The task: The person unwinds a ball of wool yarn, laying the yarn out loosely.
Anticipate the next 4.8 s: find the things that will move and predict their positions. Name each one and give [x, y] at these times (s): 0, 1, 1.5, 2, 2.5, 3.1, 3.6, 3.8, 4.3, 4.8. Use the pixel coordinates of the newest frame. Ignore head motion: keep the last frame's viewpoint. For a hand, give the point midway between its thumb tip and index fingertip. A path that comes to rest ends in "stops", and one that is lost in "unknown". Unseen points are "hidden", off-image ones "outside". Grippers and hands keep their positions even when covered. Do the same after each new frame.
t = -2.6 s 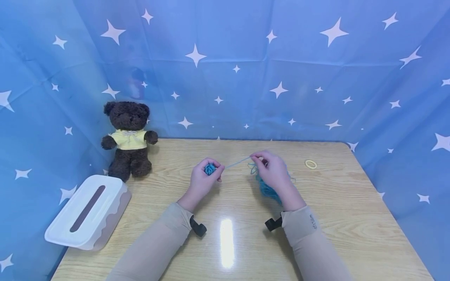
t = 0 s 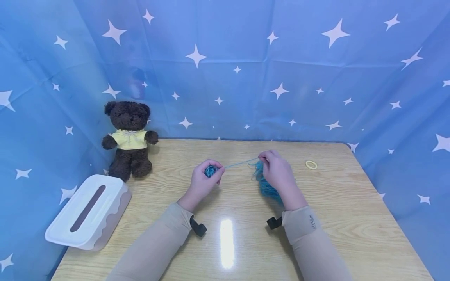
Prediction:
right hand: [265, 158] [293, 158] [245, 162] [238, 171] [267, 154] [289, 152] [293, 160] [291, 154] [235, 170] [247, 166]

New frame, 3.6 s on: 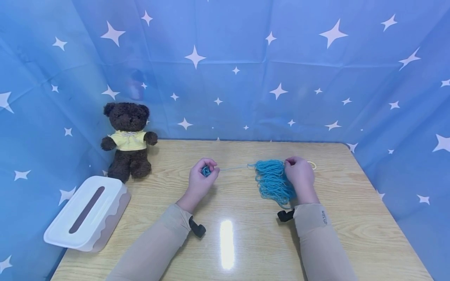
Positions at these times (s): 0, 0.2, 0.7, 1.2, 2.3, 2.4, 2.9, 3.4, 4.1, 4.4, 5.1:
right hand: [292, 160] [290, 154] [234, 171] [246, 167] [292, 150] [293, 152] [280, 152] [232, 180] [266, 156] [285, 149] [298, 156]

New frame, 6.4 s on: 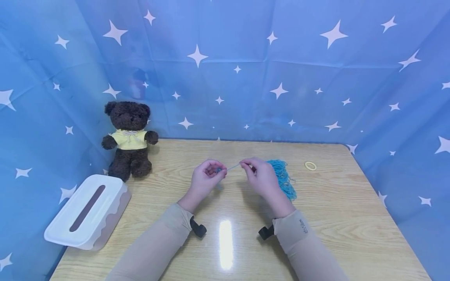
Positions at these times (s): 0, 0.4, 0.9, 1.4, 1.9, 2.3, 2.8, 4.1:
right hand: [246, 164] [258, 156] [266, 152] [279, 148] [295, 151] [290, 156] [238, 169] [265, 157]

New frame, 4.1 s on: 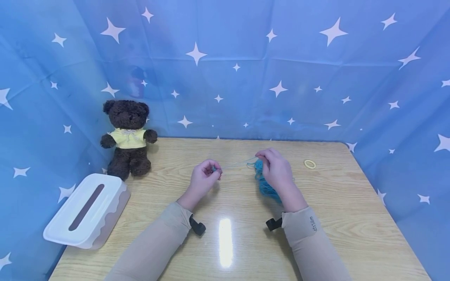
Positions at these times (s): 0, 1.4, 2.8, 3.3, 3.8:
right hand: [264, 156] [301, 154] [254, 166] [257, 165] [272, 168]

